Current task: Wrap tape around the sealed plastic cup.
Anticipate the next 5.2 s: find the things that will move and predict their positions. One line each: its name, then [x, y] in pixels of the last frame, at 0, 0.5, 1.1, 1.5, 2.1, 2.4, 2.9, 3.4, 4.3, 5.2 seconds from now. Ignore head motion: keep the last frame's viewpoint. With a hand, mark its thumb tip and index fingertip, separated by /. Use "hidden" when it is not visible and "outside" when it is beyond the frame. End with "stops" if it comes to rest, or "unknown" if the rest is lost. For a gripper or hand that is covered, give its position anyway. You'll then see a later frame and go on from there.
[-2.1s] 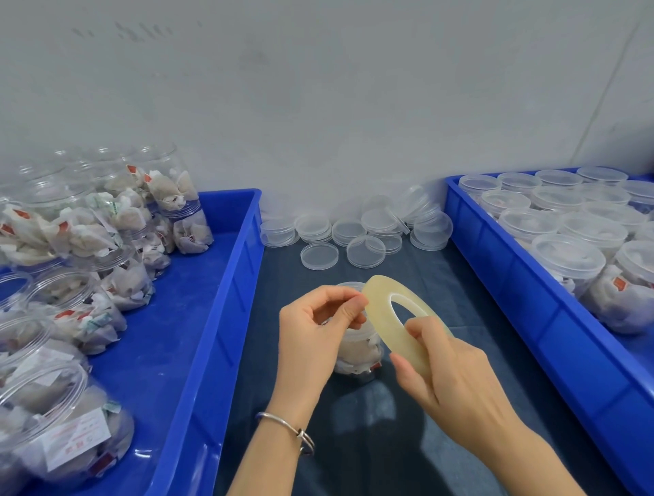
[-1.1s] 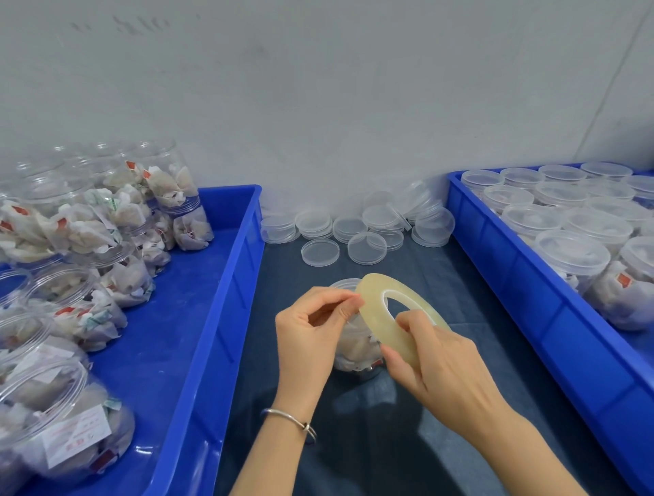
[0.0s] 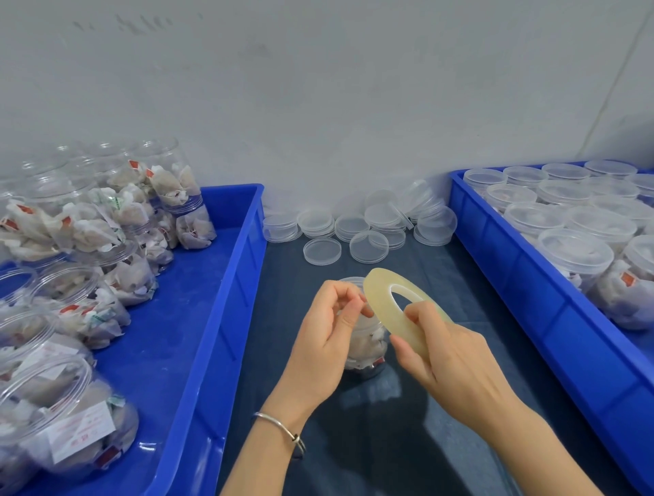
roll of clear tape: [409, 313] [409, 316] [455, 308] [448, 307] [444, 312] [441, 316] [437, 316] [439, 318] [439, 256] [396, 262]
filled clear plastic cup: [362, 331] [362, 331] [362, 331] [356, 326] stops
left hand: [363, 301]/[368, 308] [364, 304]/[362, 306] [338, 342]/[343, 350] [336, 337]/[338, 347] [333, 337]/[335, 344] [330, 330]/[333, 337] [330, 321]/[332, 298] [386, 338]/[340, 303] [375, 340]/[336, 305] [401, 326]/[361, 289]
right hand: [386, 332]/[400, 312] [389, 336]/[400, 318] [400, 330]/[387, 282] [400, 321]/[388, 291] [395, 328]/[383, 297] [389, 331]/[379, 304] [382, 322]/[370, 292] [422, 328]/[435, 320] [413, 269]/[443, 274] [377, 279]/[404, 281]

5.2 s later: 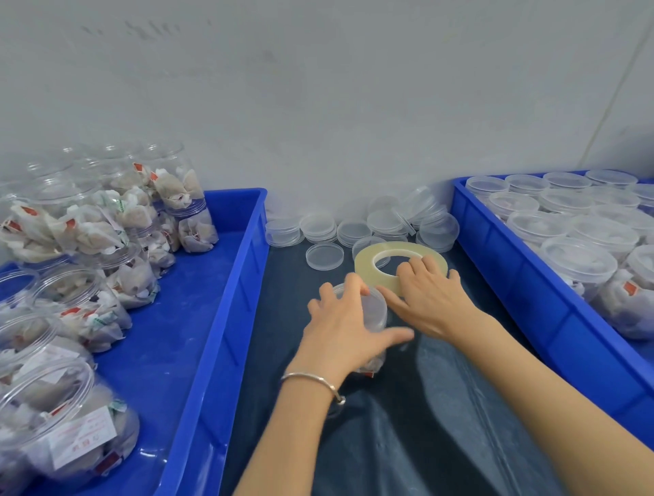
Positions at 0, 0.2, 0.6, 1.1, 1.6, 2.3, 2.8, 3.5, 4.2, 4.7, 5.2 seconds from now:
roll of clear tape: [401, 268] [416, 274] [439, 300] [436, 271] [403, 264] [427, 281] [403, 273] [396, 274] [392, 277] [413, 279] [406, 277]
filled clear plastic cup: [363, 331] [360, 335] [358, 335] [354, 338] [355, 336] [346, 335] [350, 335] [348, 332] [336, 324] [336, 309] [317, 278]
left hand: [406, 333]/[366, 295] [395, 327]/[360, 291] [376, 345]/[386, 289] [354, 350]/[387, 299] [404, 342]/[389, 309] [366, 337]/[378, 294] [339, 339]/[370, 290] [381, 316]/[378, 291] [367, 298]/[367, 288] [365, 289]/[370, 281] [339, 260]/[342, 250]
right hand: [382, 285]/[408, 287] [409, 298]/[429, 297] [449, 310]/[462, 311] [425, 293]/[442, 288] [382, 281]/[403, 281] [423, 307]/[443, 299] [393, 292]/[414, 289] [387, 291]/[403, 289] [374, 295]/[388, 290] [381, 290]/[402, 292] [376, 283]/[394, 296]

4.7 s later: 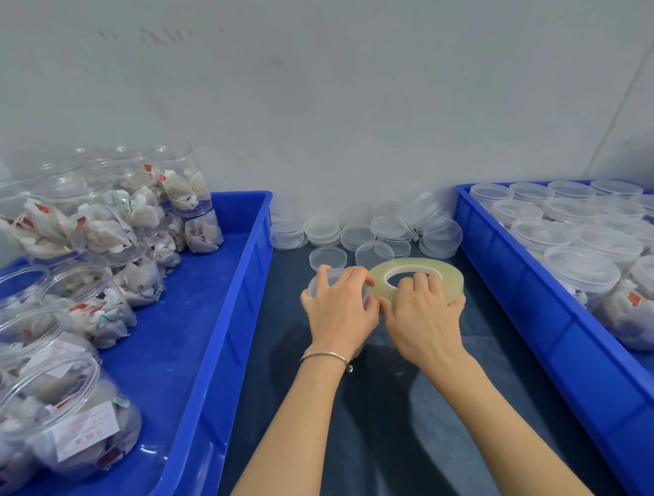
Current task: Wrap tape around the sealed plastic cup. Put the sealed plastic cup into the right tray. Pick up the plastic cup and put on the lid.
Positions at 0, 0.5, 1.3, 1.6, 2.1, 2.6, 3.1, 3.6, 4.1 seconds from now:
roll of clear tape: [415, 283] [407, 281] [397, 326] stops
filled clear plastic cup: [337, 312] [319, 280] [481, 251] [653, 255] outside hidden hidden hidden hidden
filled clear plastic cup: [98, 217] [98, 217] [98, 217] [98, 217] [98, 217] [98, 217] [98, 217] [92, 222] [237, 209]
left hand: [367, 292]/[372, 284] [342, 263]/[345, 253] [496, 290]/[516, 235] unknown
right hand: [382, 294]/[403, 296] [378, 287]/[395, 300] [465, 284]/[494, 226] [612, 280]/outside [615, 333]/[633, 315] [514, 272]/[527, 241] [201, 292]/[209, 261] [203, 305]/[211, 260] [216, 273]/[270, 229]

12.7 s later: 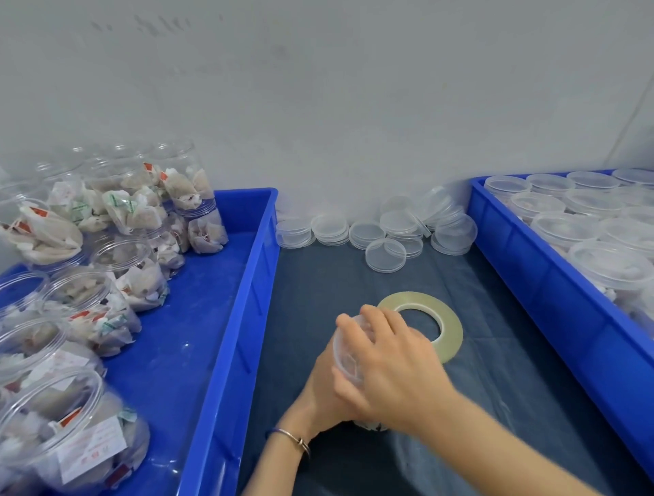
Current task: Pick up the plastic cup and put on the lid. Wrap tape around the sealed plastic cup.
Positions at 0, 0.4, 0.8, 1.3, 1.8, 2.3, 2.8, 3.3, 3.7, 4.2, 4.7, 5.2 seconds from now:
roll of clear tape: [419, 328] [419, 328] [419, 328] [421, 329] [458, 352] [441, 362] [441, 369] [440, 368] [439, 375] [477, 341] [469, 318] [456, 307]
filled clear plastic cup: [363, 373] [365, 368] [363, 361] [354, 326] [368, 318] stops
clear round plastic lid: [362, 348] [364, 341] [362, 335] [351, 306] [366, 299] stops
right hand: [331, 380]/[343, 340] [340, 360]/[334, 347] [333, 348]/[334, 342] [418, 370]/[425, 350] [467, 346]/[474, 382] [455, 390]/[451, 392] [457, 397]/[454, 398] [448, 391]/[446, 393] [437, 392]/[447, 400] [440, 360]/[426, 305] [418, 329]/[404, 288] [404, 331]/[391, 292]

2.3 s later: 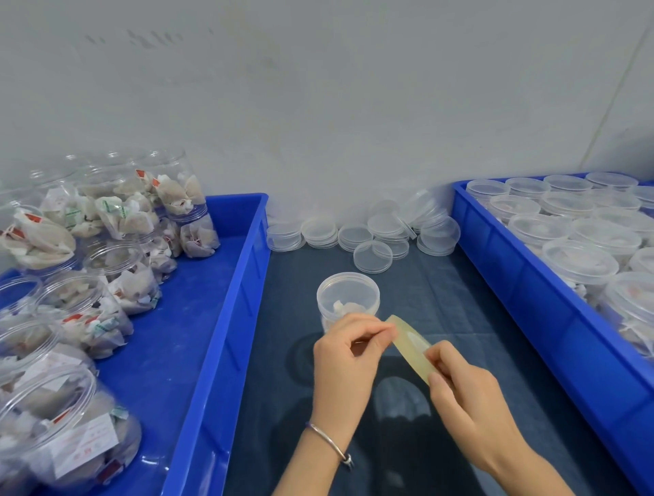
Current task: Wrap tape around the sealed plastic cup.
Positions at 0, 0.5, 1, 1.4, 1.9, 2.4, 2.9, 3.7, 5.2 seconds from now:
roll of clear tape: [417, 353] [417, 360] [416, 359] [415, 366] [445, 330] [442, 311] [433, 303] [429, 316] [442, 332]
left hand: [390, 330]/[394, 328] [386, 339]/[391, 333] [393, 337]/[386, 344] [388, 347]/[392, 346] [355, 352]/[376, 350] [348, 339]/[347, 335] [343, 328]/[341, 331] [336, 328]/[335, 330] [370, 330]/[342, 305]
right hand: [429, 379]/[426, 381] [432, 386]/[429, 387] [424, 381]/[423, 383] [415, 383]/[424, 390] [414, 350]/[400, 299] [396, 323]/[384, 285] [386, 328]/[373, 290] [371, 312]/[357, 277] [443, 309]/[460, 342]

